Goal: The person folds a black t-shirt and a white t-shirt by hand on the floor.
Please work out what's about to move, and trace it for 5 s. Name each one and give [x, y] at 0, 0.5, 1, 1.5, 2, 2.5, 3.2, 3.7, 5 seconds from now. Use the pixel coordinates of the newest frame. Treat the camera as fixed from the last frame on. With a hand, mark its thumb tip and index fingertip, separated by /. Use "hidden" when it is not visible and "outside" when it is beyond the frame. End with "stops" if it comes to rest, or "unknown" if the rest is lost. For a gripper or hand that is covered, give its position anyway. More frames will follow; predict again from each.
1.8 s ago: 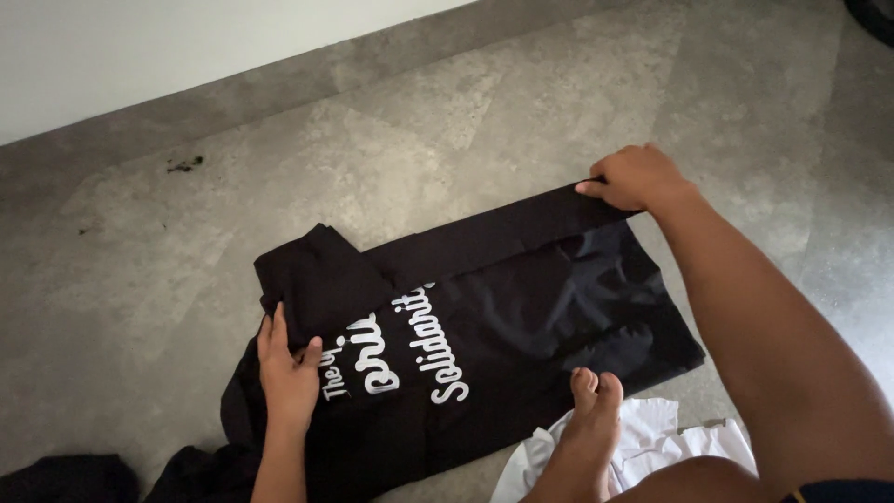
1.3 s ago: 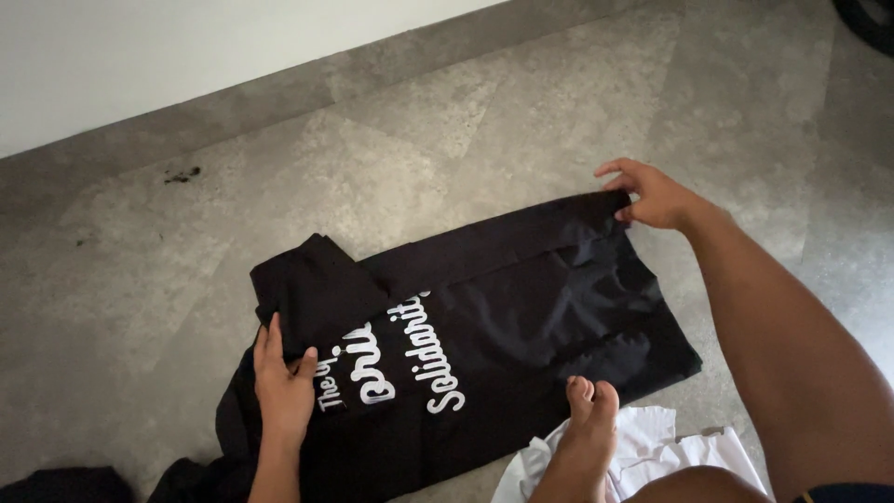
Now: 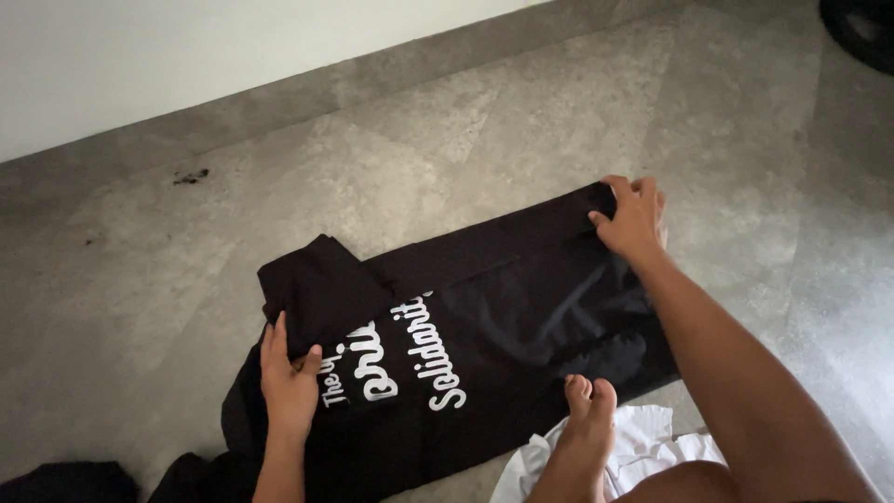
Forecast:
black shirt with white lettering: [468, 347] [461, 350] [451, 356] [450, 355] [453, 356] [459, 358] [463, 358] [466, 352] [456, 354]
left hand: [317, 345]/[281, 314] [294, 335]/[278, 316] [291, 342]/[234, 336] [292, 351]/[225, 346] [291, 350]/[240, 333] [296, 335]/[289, 340] [312, 350]/[300, 350] [301, 348]/[293, 342] [282, 350]/[266, 339]
right hand: [593, 213]/[604, 183] [605, 235]/[594, 225] [460, 254]/[460, 231] [417, 293]/[413, 252] [568, 242]/[581, 210] [400, 301]/[391, 277] [390, 322]/[398, 307] [400, 314]/[399, 308] [291, 352]/[284, 311]

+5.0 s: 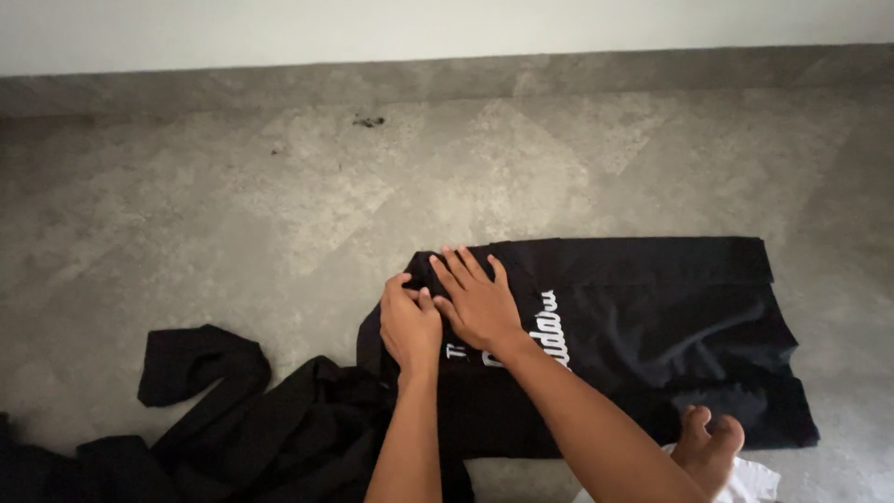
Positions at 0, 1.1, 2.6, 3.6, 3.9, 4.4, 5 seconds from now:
black shirt with white lettering: [584, 347] [586, 349] [575, 351] [572, 329] [580, 311] [604, 303] [606, 333]
left hand: [422, 293]/[409, 279] [421, 250]/[408, 251] [469, 311]/[452, 267] [583, 292]/[578, 225] [685, 275]/[685, 220] [728, 235]/[710, 204] [724, 239]/[731, 237]
right hand: [432, 297]/[431, 259] [478, 282]/[486, 242] [655, 276]/[677, 245] [744, 381]/[766, 374] [751, 375]/[766, 373] [765, 376]/[805, 357] [758, 369]/[764, 355]

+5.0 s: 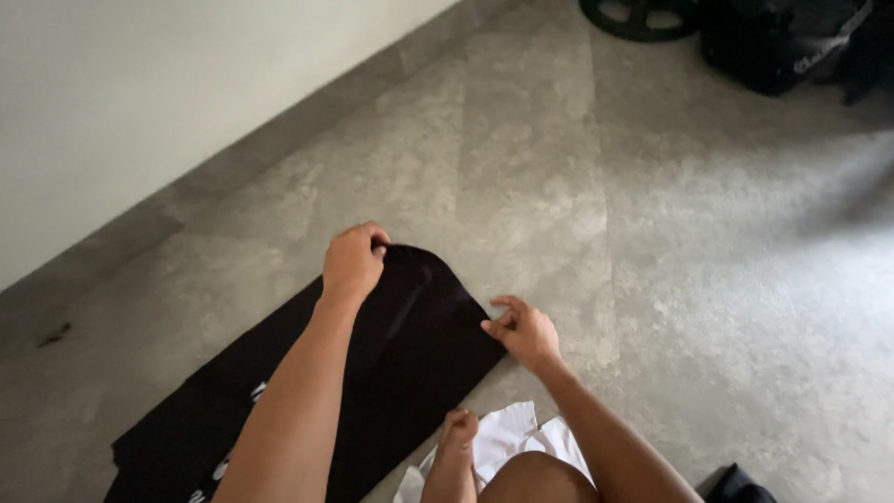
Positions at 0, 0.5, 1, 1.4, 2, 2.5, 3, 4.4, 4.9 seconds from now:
black shirt with white lettering: [335, 391] [269, 430] [265, 439] [273, 429] [270, 430] [265, 426] [265, 427] [269, 420] [264, 420]
left hand: [382, 250]/[386, 245] [344, 255]/[334, 246] [307, 289]/[277, 299] [311, 304]/[286, 297] [326, 283]/[316, 274] [370, 291]/[368, 283] [376, 327]/[377, 302] [388, 320]/[387, 323] [387, 327]/[392, 331]
right hand: [483, 325]/[491, 306] [434, 380]/[429, 356] [392, 412]/[394, 396] [403, 426]/[387, 409] [357, 437]/[361, 390] [332, 412]/[354, 350] [346, 396]/[362, 353] [347, 395]/[367, 346] [334, 404]/[355, 359]

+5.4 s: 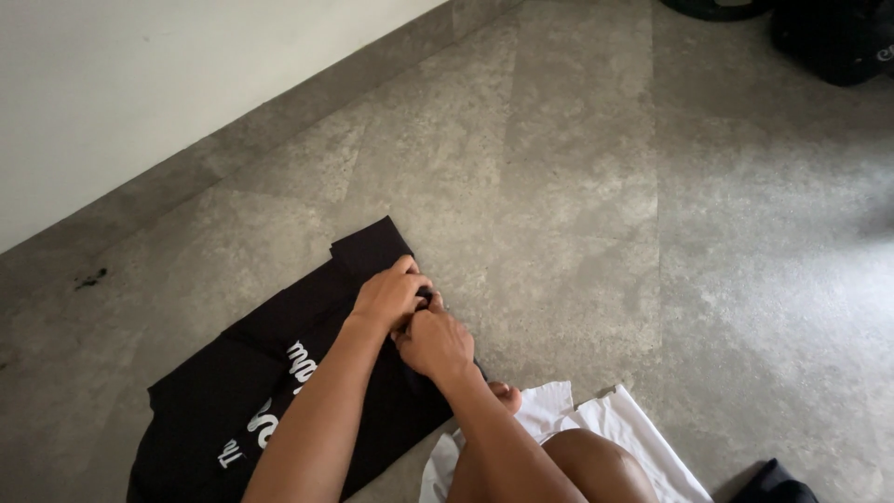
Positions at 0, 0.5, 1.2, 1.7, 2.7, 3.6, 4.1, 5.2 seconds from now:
left hand: [422, 303]/[428, 292] [405, 280]/[412, 253] [420, 293]/[405, 254] [417, 298]/[401, 255] [356, 276]/[343, 278] [348, 281]/[323, 270] [388, 306]/[349, 269] [425, 348]/[379, 297]
right hand: [401, 337]/[410, 336] [429, 300]/[433, 285] [432, 295]/[434, 295] [441, 298]/[442, 301] [433, 299]/[441, 295] [432, 300]/[440, 297] [417, 309]/[438, 299] [417, 292]/[422, 279]

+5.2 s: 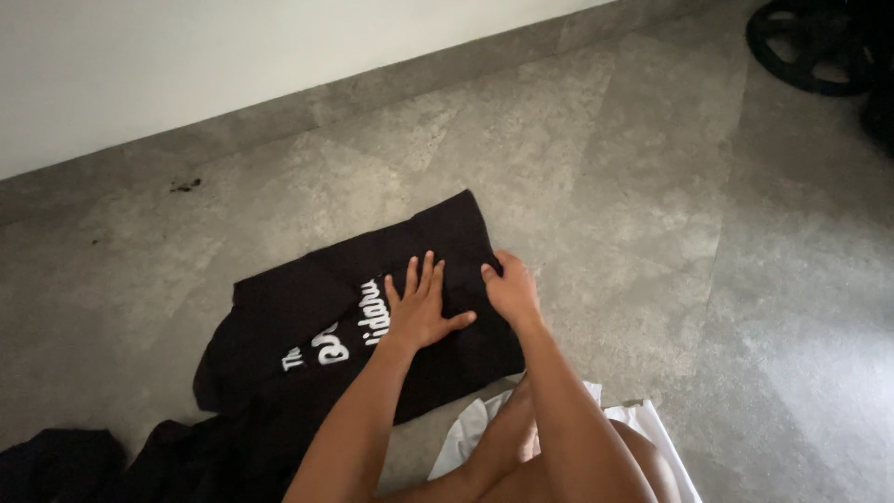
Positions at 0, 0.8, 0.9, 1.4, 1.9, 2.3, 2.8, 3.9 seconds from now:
black shirt with white lettering: [366, 321] [354, 334] [352, 334] [378, 329] [397, 324] [396, 318] [399, 316] [398, 326]
left hand: [477, 317]/[441, 264] [346, 388]/[318, 325] [352, 386]/[320, 327] [408, 375]/[370, 322] [390, 345]/[369, 339] [425, 375]/[403, 335] [442, 428]/[423, 411] [314, 333]/[318, 332]
right hand: [482, 265]/[484, 257] [423, 289]/[428, 273] [415, 293]/[419, 276] [375, 325]/[376, 304] [353, 348]/[351, 327] [351, 346]/[350, 328] [351, 356]/[353, 341] [406, 419]/[396, 397]

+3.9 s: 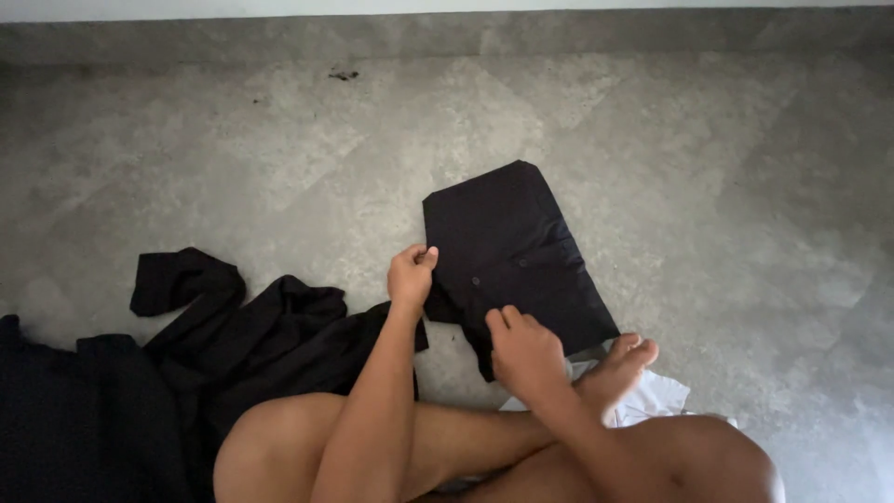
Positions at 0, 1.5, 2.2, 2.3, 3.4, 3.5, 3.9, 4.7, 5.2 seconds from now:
left hand: [433, 249]/[432, 250] [443, 275]/[428, 260] [443, 290]/[430, 264] [444, 289]/[427, 265] [430, 242]/[423, 245] [431, 238]/[422, 240] [434, 200]/[430, 205] [440, 215]/[420, 201] [501, 290]/[500, 246]
right hand: [498, 353]/[498, 330] [484, 354]/[487, 355] [484, 379]/[470, 364] [483, 378]/[471, 369] [452, 355]/[463, 300] [448, 356]/[460, 298] [445, 356]/[457, 294] [445, 354]/[459, 295] [443, 343]/[458, 315]

